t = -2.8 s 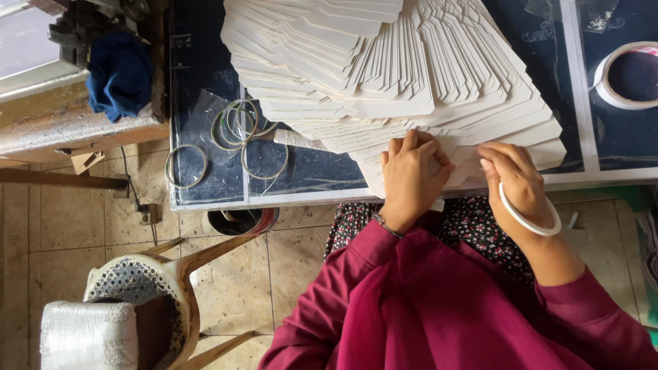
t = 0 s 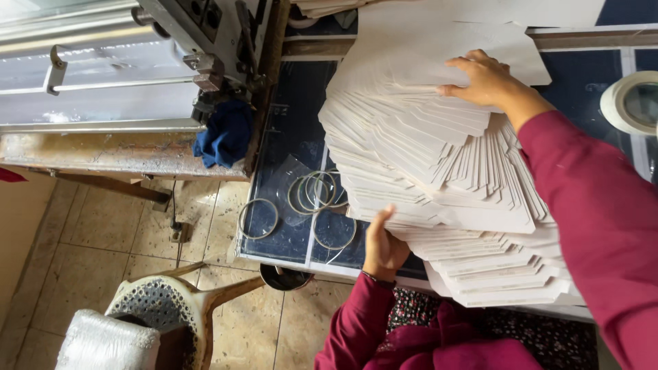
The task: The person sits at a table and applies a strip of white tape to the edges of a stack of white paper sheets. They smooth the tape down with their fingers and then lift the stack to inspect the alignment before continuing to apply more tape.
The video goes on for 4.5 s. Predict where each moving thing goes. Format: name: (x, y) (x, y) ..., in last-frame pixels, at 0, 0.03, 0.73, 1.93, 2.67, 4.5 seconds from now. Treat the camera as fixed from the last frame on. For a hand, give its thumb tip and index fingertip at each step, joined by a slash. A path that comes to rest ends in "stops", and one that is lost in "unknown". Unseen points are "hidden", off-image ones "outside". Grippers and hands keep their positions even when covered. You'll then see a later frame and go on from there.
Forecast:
thick stack of white die-cut paper sheets: (442, 154) (441, 153) (439, 152) (485, 176) (514, 166) (562, 123)
left hand: (396, 210)/(407, 205) (388, 206)/(403, 199) (332, 149)/(367, 145) (354, 122)/(351, 135) (400, 168)/(375, 141) (466, 139)/(443, 89)
right hand: (438, 89)/(447, 62) (437, 86)/(447, 59) (471, 87)/(511, 65) (577, 158)/(585, 164) (614, 174)/(638, 173) outside

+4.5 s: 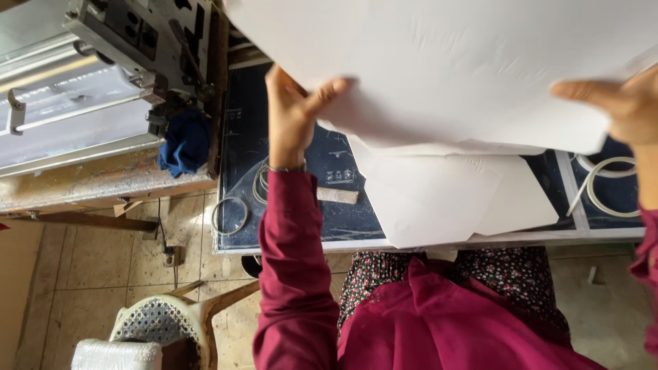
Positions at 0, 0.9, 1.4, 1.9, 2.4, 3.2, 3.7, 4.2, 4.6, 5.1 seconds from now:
thick stack of white die-cut paper sheets: (442, 67) (465, 79) (465, 120) (457, 127) (438, 127) (468, 113) (459, 112) (459, 104) (457, 134) (455, 134)
left hand: (347, 87)/(328, 53) (370, 107)/(334, 75) (359, 139)/(303, 60) (366, 112)/(346, 66) (362, 107)/(333, 45) (454, 176)/(471, 31) (357, 129)/(315, 92) (373, 129)/(349, 149) (378, 155)/(368, 139) (385, 169)/(377, 167)
right hand: (601, 68)/(564, 79) (523, 108)/(565, 67) (528, 142)/(551, 74) unknown

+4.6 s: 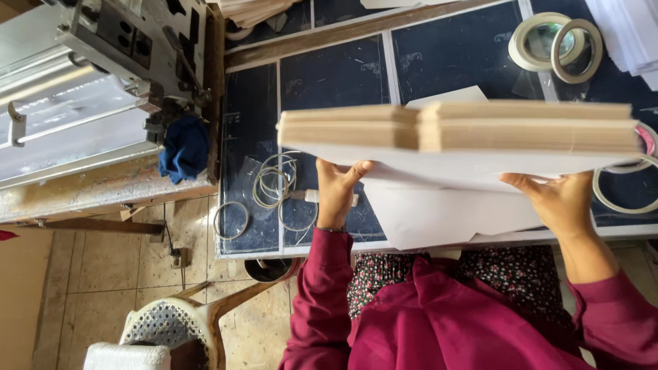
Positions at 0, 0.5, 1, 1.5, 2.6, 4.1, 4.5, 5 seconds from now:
thick stack of white die-cut paper sheets: (452, 142) (452, 140) (404, 101) (288, 54) (286, 125) stops
narrow roll of white tape: (627, 185) (627, 185) (627, 185) (627, 185) (627, 185) (584, 305) (538, 275) (476, 254)
left hand: (374, 163)/(364, 146) (382, 175)/(374, 174) (348, 167)/(331, 149) (221, 72)/(223, 78) (325, 194)/(329, 189) (524, 302)/(525, 286) (400, 248)/(407, 242) (393, 244)/(393, 242)
right hand: (506, 176)/(561, 141) (508, 182)/(534, 164) (474, 163)/(495, 125) (330, 86)/(345, 92) (367, 130)/(359, 122) (523, 278)/(506, 259) (473, 252)/(478, 269) (418, 238)/(428, 249)

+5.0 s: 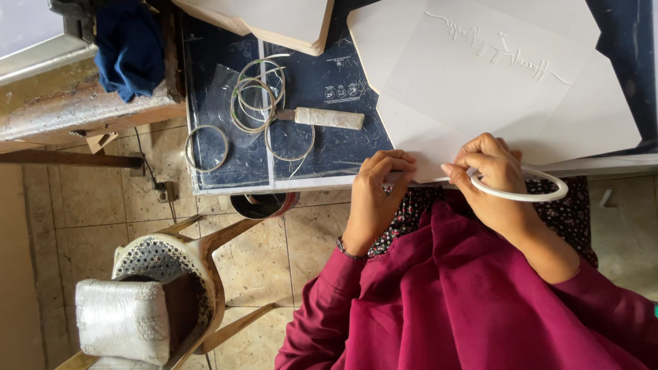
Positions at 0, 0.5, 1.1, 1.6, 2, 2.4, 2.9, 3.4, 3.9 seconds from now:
thin stack of white die-cut paper sheets: (488, 77) (488, 77) (488, 77) (485, 65) (492, 53) (491, 55) stops
narrow roll of white tape: (518, 185) (558, 198) (592, 203) (604, 187) (599, 173) (606, 183) (619, 164) (516, 157) (605, 159)
left hand: (412, 173)/(413, 171) (425, 178)/(419, 177) (476, 194)/(486, 171) (470, 155)/(471, 147) (471, 138)/(471, 126) (499, 134)/(490, 129) (482, 124)/(476, 124) (414, 153)/(408, 148) (418, 157)/(413, 153)
right hand: (443, 165)/(454, 178) (484, 165)/(505, 175) (506, 167)/(540, 173) (531, 153)/(533, 149) (548, 133)/(532, 130) (545, 132)/(540, 119) (531, 135)/(525, 156) (441, 146)/(455, 163) (512, 138)/(531, 149)

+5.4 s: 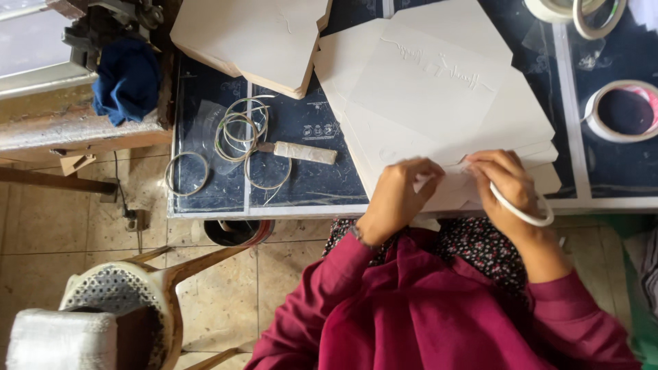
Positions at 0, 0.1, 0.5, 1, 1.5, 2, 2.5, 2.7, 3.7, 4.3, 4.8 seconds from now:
narrow roll of white tape: (521, 203) (519, 205) (518, 218) (552, 215) (546, 215) (544, 213) (560, 209) (539, 205) (467, 204) (524, 213) (518, 201)
left hand: (440, 182)/(444, 182) (443, 173)/(441, 169) (451, 176)/(441, 173) (406, 155)/(403, 150) (350, 166)/(351, 165) (352, 165)/(352, 165) (352, 166)/(353, 166) (353, 167)/(354, 167) (391, 202)/(380, 198) (411, 210)/(419, 197) (451, 239)/(456, 199)
right hand: (472, 169)/(467, 163) (475, 168)/(468, 163) (486, 174)/(487, 189) (530, 167)/(524, 185) (523, 165)/(520, 186) (520, 163)/(519, 186) (526, 160)/(519, 181) (473, 179)/(469, 197) (420, 189)/(432, 196) (460, 180)/(488, 185) (477, 162)/(480, 176)

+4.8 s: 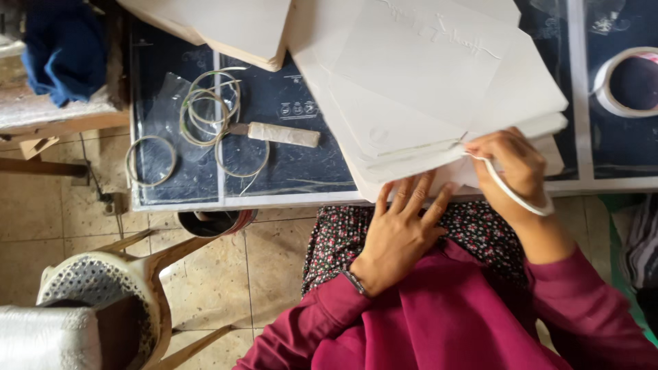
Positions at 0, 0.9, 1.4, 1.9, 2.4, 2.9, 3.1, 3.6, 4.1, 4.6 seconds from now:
thin stack of white die-cut paper sheets: (424, 77) (424, 75) (429, 84) (453, 93) (453, 93) (453, 93) (453, 93) (455, 89) (450, 86) (449, 82)
narrow roll of white tape: (519, 188) (569, 217) (587, 201) (596, 234) (500, 202) (577, 184) (572, 189) (578, 200) (554, 207) (569, 218)
left hand: (444, 227)/(451, 186) (443, 161)/(436, 156) (358, 157)/(343, 134) (380, 181)/(383, 178) (399, 196)/(394, 193) (404, 200)/(394, 196) (409, 201)/(408, 198) (473, 231)/(484, 208) (460, 170)/(455, 166) (458, 161)/(449, 155)
right hand: (475, 144)/(479, 160) (545, 164)/(539, 184) (536, 168)/(568, 164) (535, 179)/(521, 210) (428, 184)/(445, 207) (494, 168)/(512, 177) (489, 168)/(513, 177) (502, 171)/(525, 175) (501, 157)/(492, 165) (522, 168)/(509, 184)

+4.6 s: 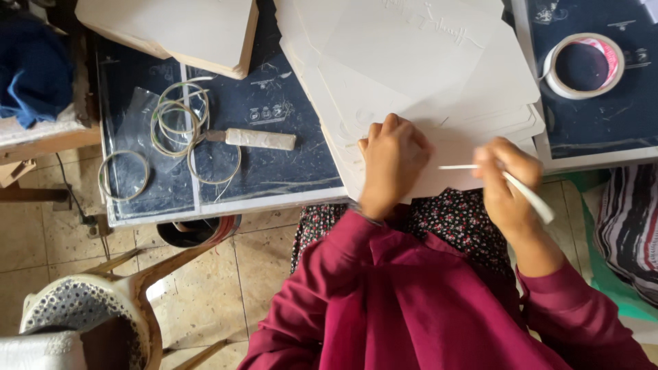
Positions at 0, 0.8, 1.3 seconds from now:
narrow roll of white tape: (527, 196) (511, 168) (515, 181)
left hand: (424, 151)/(415, 146) (374, 191)/(359, 185) (425, 200)/(434, 176)
right hand: (482, 153)/(472, 169) (442, 159)/(455, 166) (441, 165)/(470, 168)

